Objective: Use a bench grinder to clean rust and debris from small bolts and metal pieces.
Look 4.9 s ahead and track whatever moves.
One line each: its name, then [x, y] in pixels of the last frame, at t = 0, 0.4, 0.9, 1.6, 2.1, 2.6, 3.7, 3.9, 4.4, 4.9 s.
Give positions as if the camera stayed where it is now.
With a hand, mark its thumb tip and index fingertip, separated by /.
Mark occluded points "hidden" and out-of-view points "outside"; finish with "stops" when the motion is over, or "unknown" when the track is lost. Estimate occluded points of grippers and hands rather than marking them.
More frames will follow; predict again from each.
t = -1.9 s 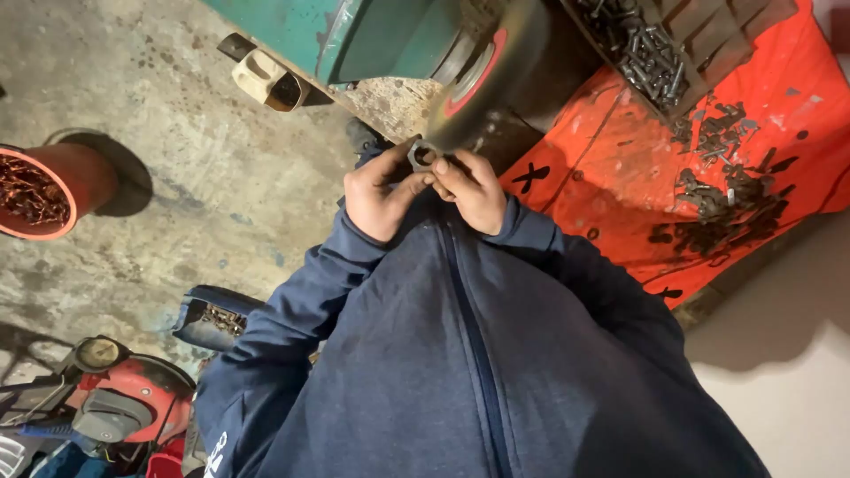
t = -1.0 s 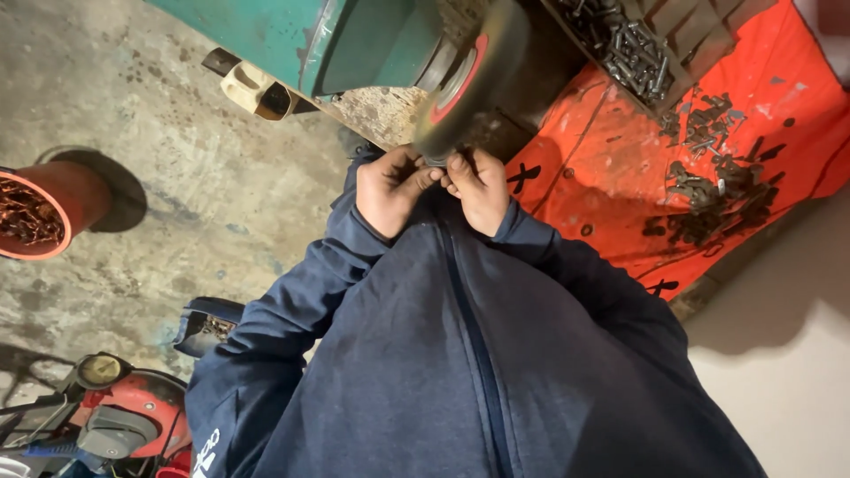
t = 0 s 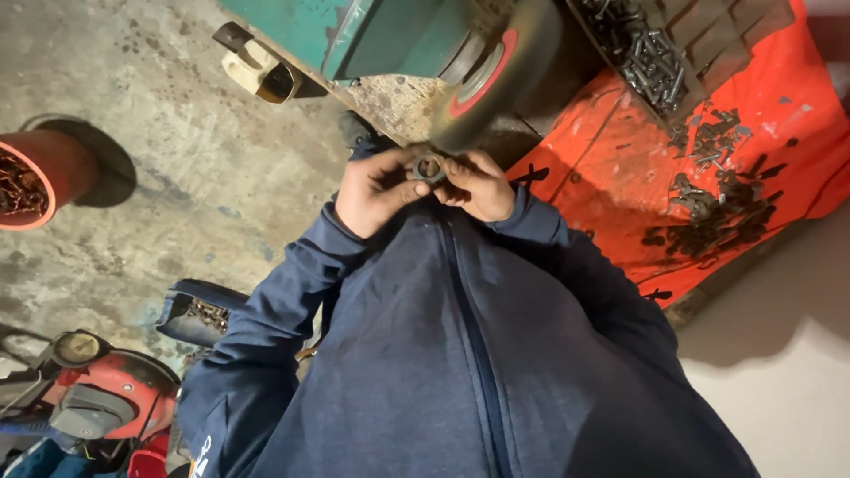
slotted castle nut: [429, 169] [441, 156] [439, 150] [426, 167] [448, 154] [428, 152] [437, 173] [430, 166] [427, 157] [420, 137]
left hand: [424, 187]/[429, 150] [444, 169]/[443, 157] [447, 160]/[442, 146] [423, 192]/[428, 159] [451, 170]/[446, 156] [436, 168]/[431, 147] [437, 203]/[422, 159] [431, 191]/[424, 152] [421, 178]/[415, 146] [422, 156]/[411, 128]
right hand: [452, 164]/[433, 170] [463, 160]/[449, 164] [462, 154]/[451, 162] [448, 166]/[431, 172] [465, 159]/[452, 162] [447, 156]/[439, 167] [436, 165]/[434, 155] [439, 167]/[432, 147] [434, 174]/[433, 163] [432, 153]/[434, 149]

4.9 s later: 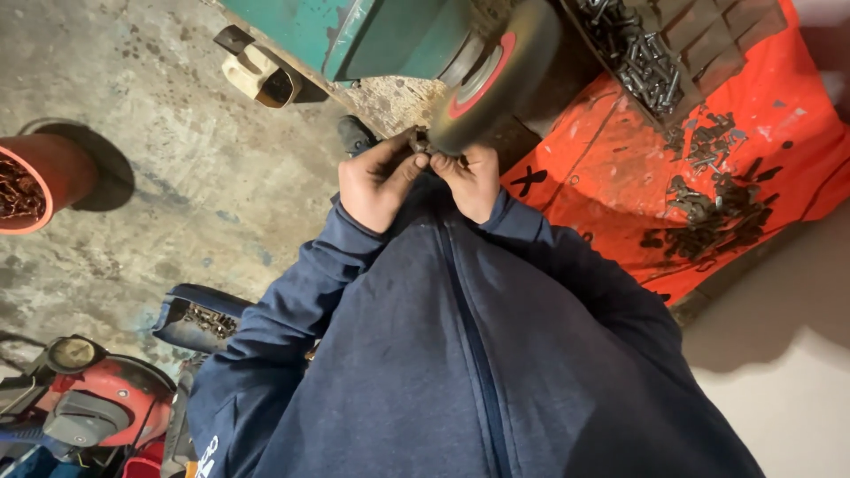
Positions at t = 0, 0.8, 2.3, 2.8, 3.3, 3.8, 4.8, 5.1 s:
slotted castle nut: [421, 141] [429, 159] [429, 134] [432, 147] [425, 134] [486, 194] hidden hidden
left hand: [424, 159]/[413, 131] [425, 173]/[421, 147] [429, 150]/[422, 141] [436, 160]/[431, 140] [429, 150]/[422, 130] [468, 206]/[468, 190] [572, 258]/[552, 266] [631, 273]/[619, 269]
right hand: [432, 156]/[434, 153] [436, 176]/[435, 165] [444, 154]/[439, 156] [447, 164]/[445, 162] [439, 154]/[440, 160] [488, 215]/[500, 181] [640, 244]/[644, 232] [625, 264]/[630, 253]

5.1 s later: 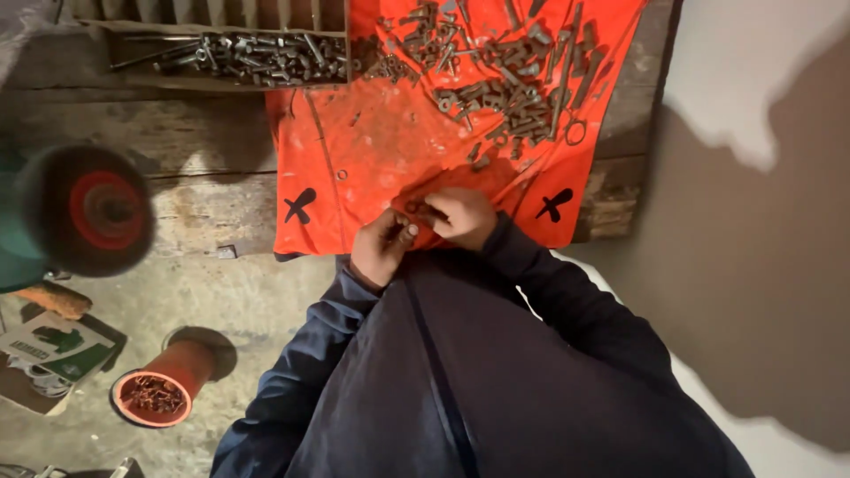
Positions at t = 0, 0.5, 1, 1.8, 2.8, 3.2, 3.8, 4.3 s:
long thin rusty rod: [566, 69] [566, 69] [566, 69] [562, 81] [324, 230] [246, 267] [268, 251] [527, 97]
left hand: [414, 227]/[407, 229] [400, 225]/[388, 245] [393, 226]/[389, 237] [410, 222]/[400, 237] [333, 234]/[340, 209] [256, 263]/[271, 261] [267, 250]/[281, 259] [334, 253]/[343, 260]
right hand: [425, 216]/[421, 203] [437, 112]/[438, 98] [416, 152]/[411, 100] [561, 85]/[575, 82] [355, 240]/[353, 230] [276, 280]/[274, 266] [300, 267]/[309, 253] [517, 138]/[529, 144]

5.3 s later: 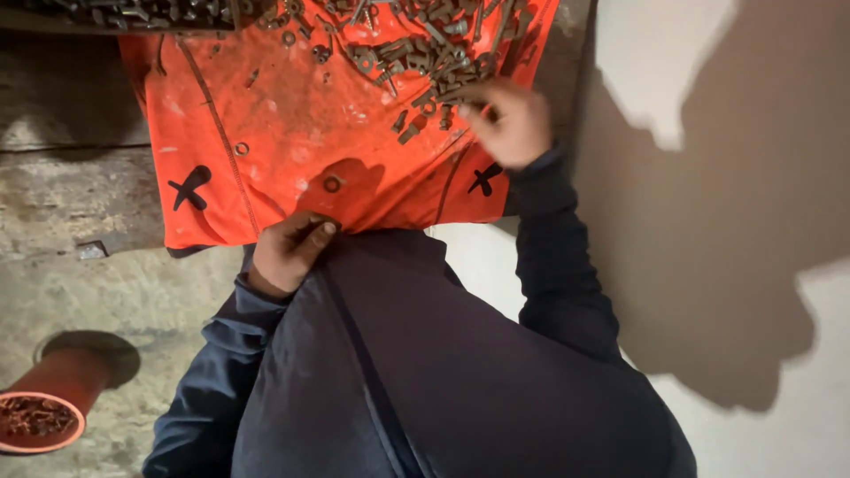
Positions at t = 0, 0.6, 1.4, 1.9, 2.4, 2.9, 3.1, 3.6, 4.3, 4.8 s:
short rusty hex bolt: [412, 129] [407, 142] [200, 238] [90, 241] [85, 233] [87, 232] [87, 233] [95, 263] [94, 239] [89, 236]
left hand: [329, 228]/[330, 228] [325, 228]/[326, 227] [84, 291]/[94, 274] outside outside outside outside outside outside outside
right hand: [465, 107]/[464, 89] [405, 152]/[405, 134] [165, 257]/[166, 248] [20, 262]/[26, 271] [38, 243]/[48, 259] [47, 236]/[42, 251] [40, 238]/[45, 258] [7, 297]/[45, 292] [30, 253]/[60, 268] [29, 237]/[54, 260]

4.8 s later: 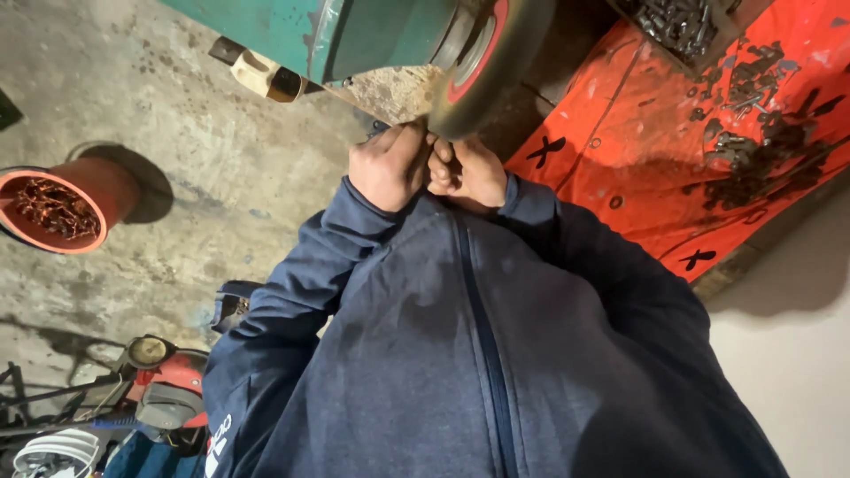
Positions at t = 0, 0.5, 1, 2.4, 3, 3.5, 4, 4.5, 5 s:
short rusty hex bolt: [434, 137] [439, 138] [435, 141] [447, 145] [453, 172] [454, 171] [455, 169] [434, 167] [435, 158]
left hand: [425, 141]/[425, 118] [429, 150]/[427, 133] [425, 147]/[425, 133] [441, 157]/[446, 147] [442, 180]/[458, 160] [450, 179]/[451, 154] [447, 181]/[446, 165] [432, 187]/[440, 196] [422, 169]/[421, 150]
right hand: [461, 128]/[444, 151] [469, 132]/[454, 159] [441, 154]/[435, 137] [452, 153]/[448, 145] [454, 177]/[468, 159] [454, 181]/[466, 159] [449, 180]/[460, 155] [443, 181]/[432, 171] [443, 170]/[442, 153]

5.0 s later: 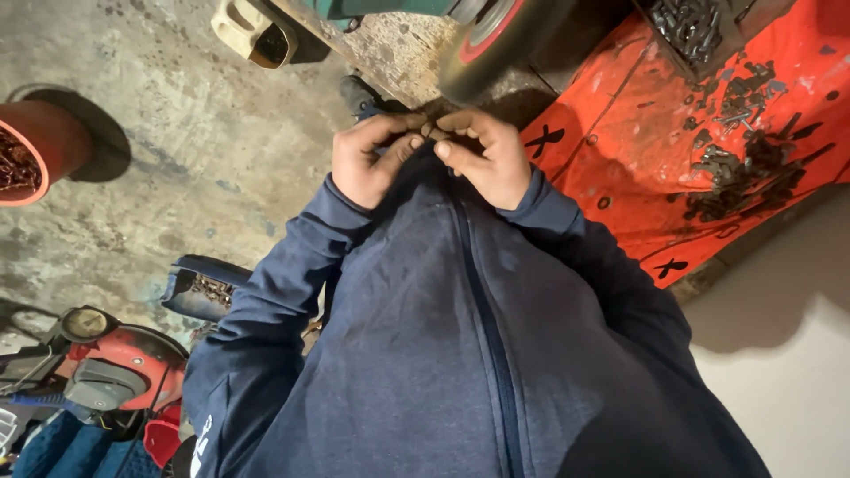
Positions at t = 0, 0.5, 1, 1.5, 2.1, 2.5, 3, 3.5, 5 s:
short rusty hex bolt: [433, 131] [431, 120] [429, 105] stops
left hand: [419, 141]/[420, 121] [423, 135]/[424, 110] [421, 110]/[416, 97] [424, 105]/[419, 96] [425, 104]/[416, 97] [425, 103]/[419, 93] [424, 101]/[418, 95] [421, 113]/[417, 101] [421, 113]/[418, 96]
right hand: [439, 146]/[440, 129] [441, 132]/[449, 116] [442, 119]/[424, 109] [450, 117]/[433, 106] [451, 110]/[429, 111] [451, 111]/[429, 115] [451, 111]/[429, 120] [452, 113]/[430, 131] [451, 113]/[434, 119]

